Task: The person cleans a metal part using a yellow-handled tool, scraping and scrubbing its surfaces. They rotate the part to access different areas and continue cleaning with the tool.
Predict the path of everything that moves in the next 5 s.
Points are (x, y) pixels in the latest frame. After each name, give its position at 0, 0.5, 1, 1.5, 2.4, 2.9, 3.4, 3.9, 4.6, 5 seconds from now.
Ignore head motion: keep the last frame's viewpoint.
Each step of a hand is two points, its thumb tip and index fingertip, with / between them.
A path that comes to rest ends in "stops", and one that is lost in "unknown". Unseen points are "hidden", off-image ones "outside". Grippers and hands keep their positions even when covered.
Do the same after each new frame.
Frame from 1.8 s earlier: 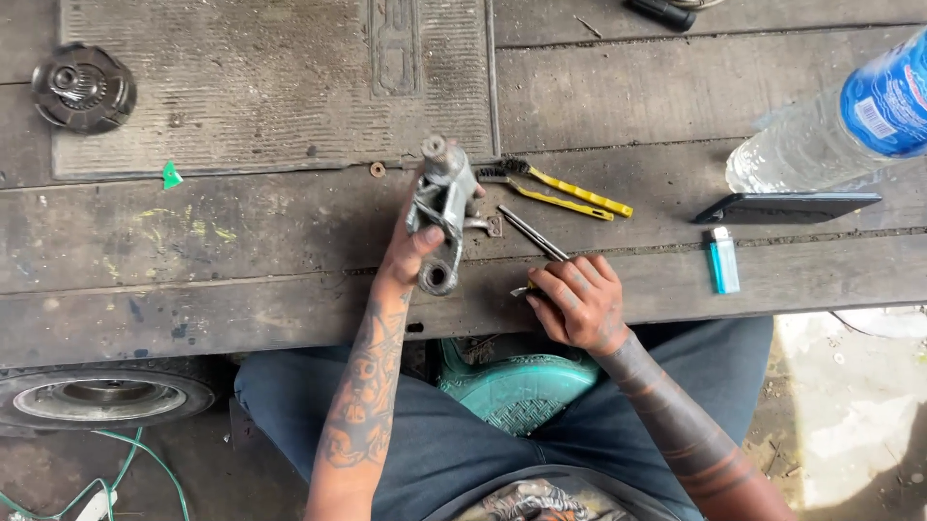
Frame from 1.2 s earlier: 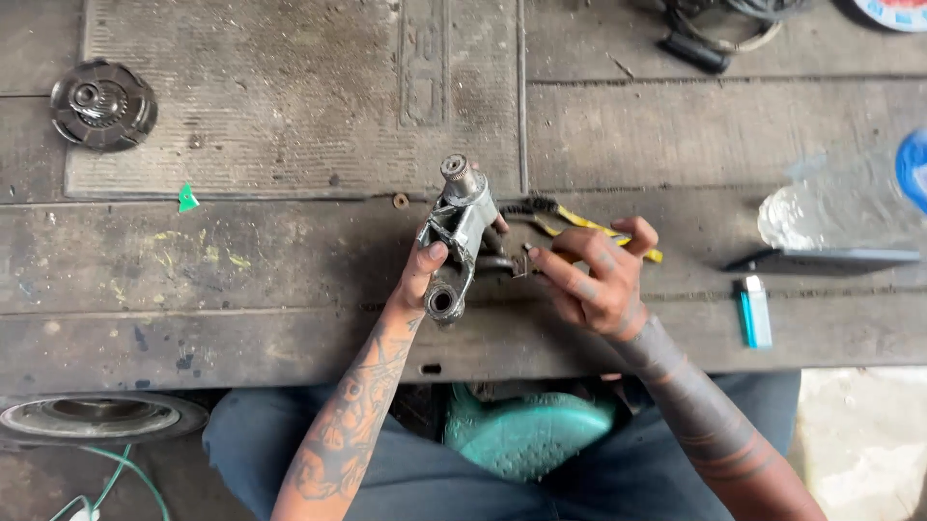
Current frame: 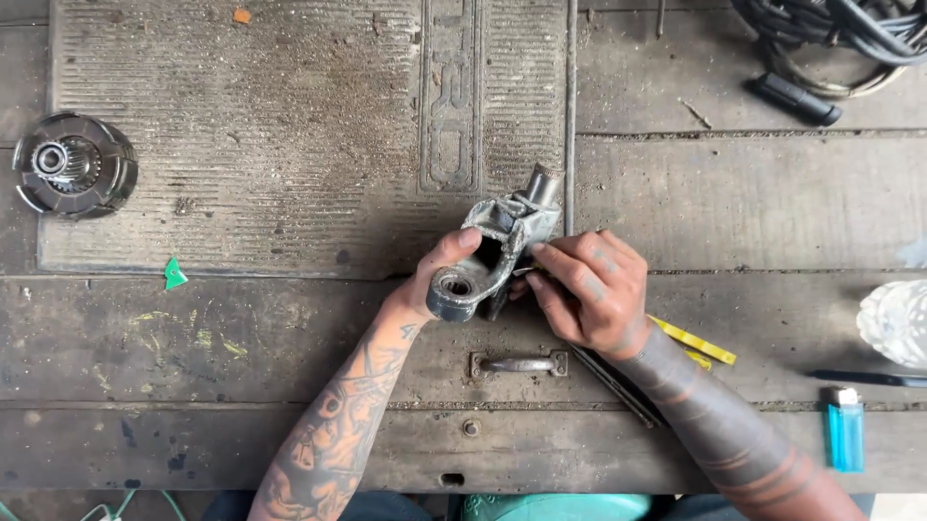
small yellow-handled scraping tool: (542, 271) (541, 271) (537, 268) (538, 263) (553, 243) (545, 244) (679, 255) (743, 208) (550, 234) (562, 232)
pair of yellow wire brushes: (687, 343) (687, 343) (687, 343) (687, 343) (687, 343) (687, 343) (687, 343) (719, 190) (741, 200) (741, 200)
left hand: (481, 231)/(527, 246) (498, 232)/(510, 268) (486, 226)/(484, 256) (490, 259)/(488, 276) (497, 219)/(526, 235) (501, 215)/(510, 240) (467, 218)/(530, 229) (466, 222)/(535, 230) (477, 218)/(520, 225) (467, 220)/(531, 241)
right hand: (532, 276)/(531, 249) (530, 272)/(529, 250) (524, 273)/(524, 255) (535, 266)/(534, 251) (535, 245)/(540, 227) (529, 241)/(534, 229) (630, 278)/(650, 219) (693, 219)/(760, 169) (533, 245)/(522, 228) (535, 241)/(523, 230)

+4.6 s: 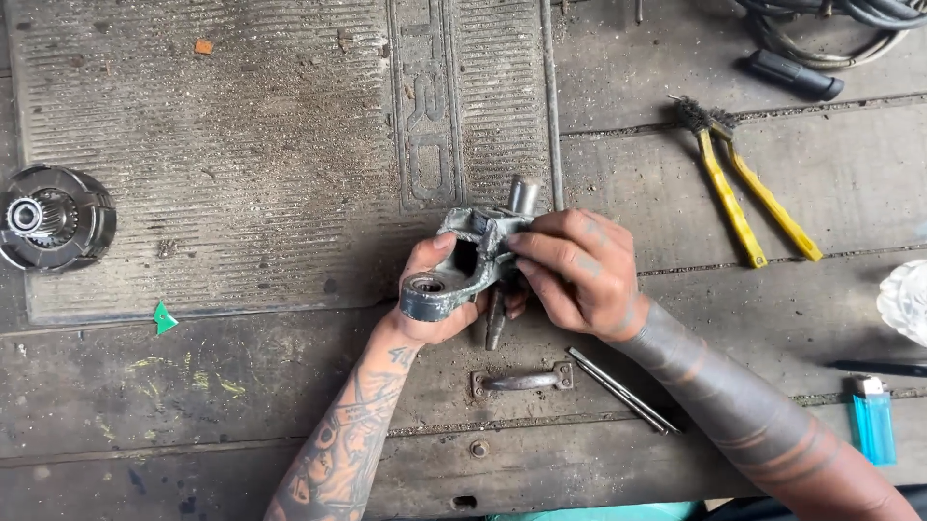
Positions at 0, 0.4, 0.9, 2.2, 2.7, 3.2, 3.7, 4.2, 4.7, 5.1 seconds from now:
grey metal bracket with shaft: (478, 256) (478, 253) (479, 251) (481, 263) (484, 260) (477, 260) (488, 265) (485, 281) (476, 266) (463, 262)
small yellow-handled scraping tool: (539, 246) (551, 242) (533, 247) (549, 244) (551, 242) (527, 274) (553, 255) (544, 281) (531, 253) (516, 254)
left hand: (463, 233)/(508, 235) (454, 233)/(523, 248) (457, 230)/(522, 254) (459, 229)/(528, 279) (460, 230)/(523, 290) (460, 238)/(512, 278) (468, 258)/(502, 281) (480, 287)/(521, 212) (466, 259)/(504, 176) (405, 231)/(475, 233)
right hand: (521, 259)/(509, 242) (524, 254)/(510, 243) (525, 246)/(514, 241) (526, 259)/(512, 254) (529, 257)/(517, 252) (514, 292)/(500, 289) (528, 272)/(518, 263) (529, 292)/(522, 275) (520, 259)/(516, 246) (502, 257)/(497, 250)

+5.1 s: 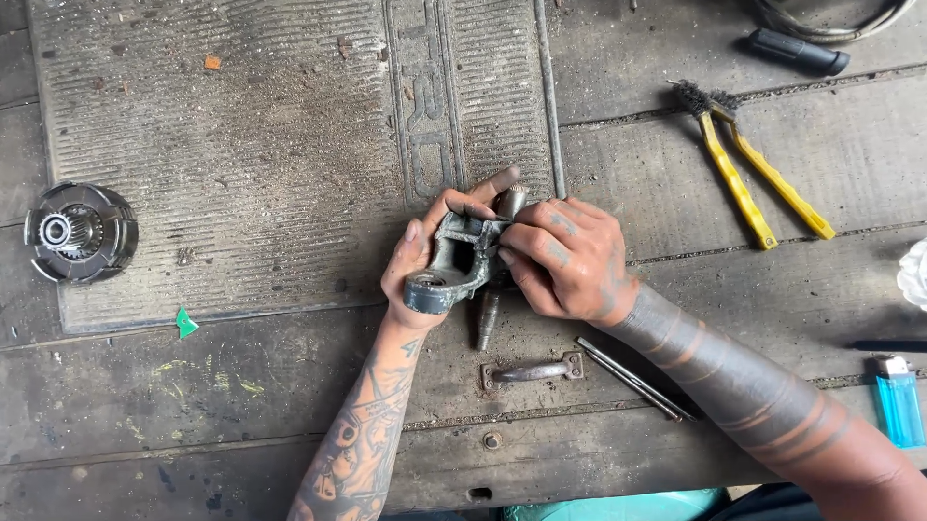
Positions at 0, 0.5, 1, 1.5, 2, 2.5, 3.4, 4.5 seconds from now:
small yellow-handled scraping tool: (521, 246) (520, 246) (517, 250) (511, 261) (515, 250) (516, 252) (509, 262) (524, 253)
left hand: (411, 228)/(481, 228) (447, 229)/(483, 218) (441, 231)/(481, 223) (440, 228)/(479, 223) (442, 229)/(483, 223) (441, 231)/(485, 224) (442, 232)/(483, 223) (451, 241)/(486, 230)
right hand: (507, 250)/(502, 243) (507, 250)/(507, 242) (501, 250)/(506, 248) (496, 266)/(501, 267) (499, 247)/(505, 247) (499, 252)/(507, 252) (493, 266)/(497, 261) (511, 257)/(515, 253)

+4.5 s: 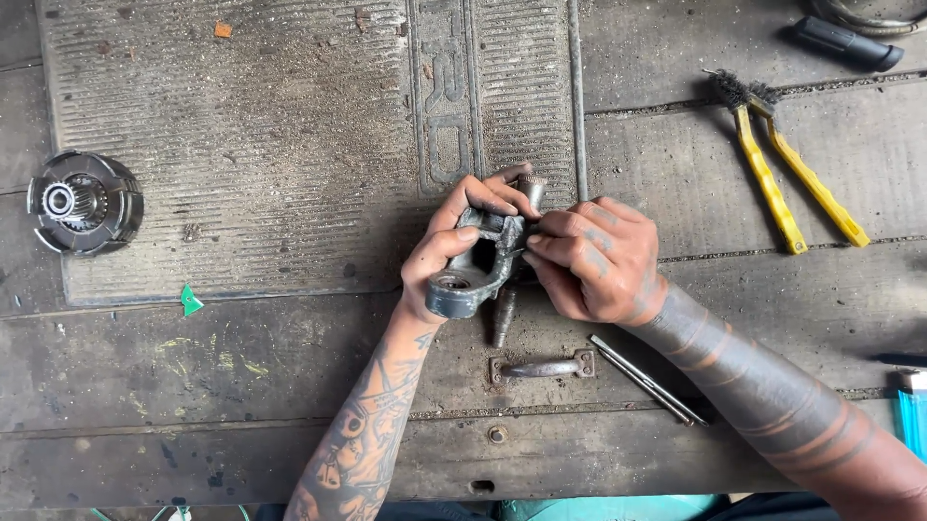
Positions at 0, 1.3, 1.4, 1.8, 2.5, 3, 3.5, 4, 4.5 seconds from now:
small yellow-handled scraping tool: (543, 249) (549, 257) (550, 261) (549, 263) (540, 259) (540, 270) (546, 268) stops
left hand: (468, 233)/(504, 223) (478, 242)/(508, 230) (478, 242)/(511, 229) (482, 245)/(513, 232) (467, 237)/(499, 225) (455, 234)/(491, 218) (452, 236)/(483, 219) stops
right hand: (529, 252)/(533, 248) (535, 260)/(540, 266) (537, 258)/(542, 260) (538, 265)/(542, 263) (523, 262)/(527, 257) (513, 265)/(518, 260) (515, 257)/(519, 255) stops

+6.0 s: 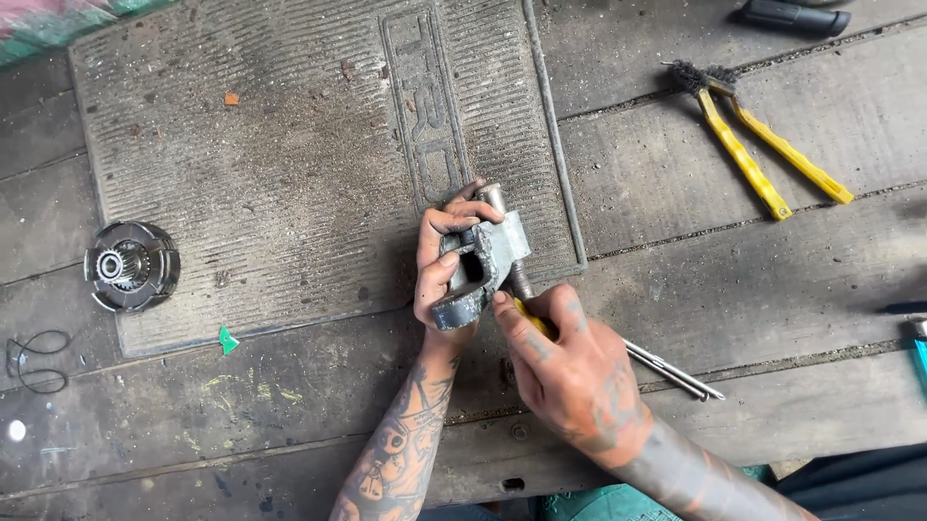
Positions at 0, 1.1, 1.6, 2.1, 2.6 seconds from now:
small yellow-handled scraping tool: (530, 317) (535, 313) (534, 299) stops
right hand: (514, 329)/(497, 297) (531, 328)/(516, 299) (536, 320)/(515, 289) (531, 312)/(508, 289) (532, 312)/(507, 298)

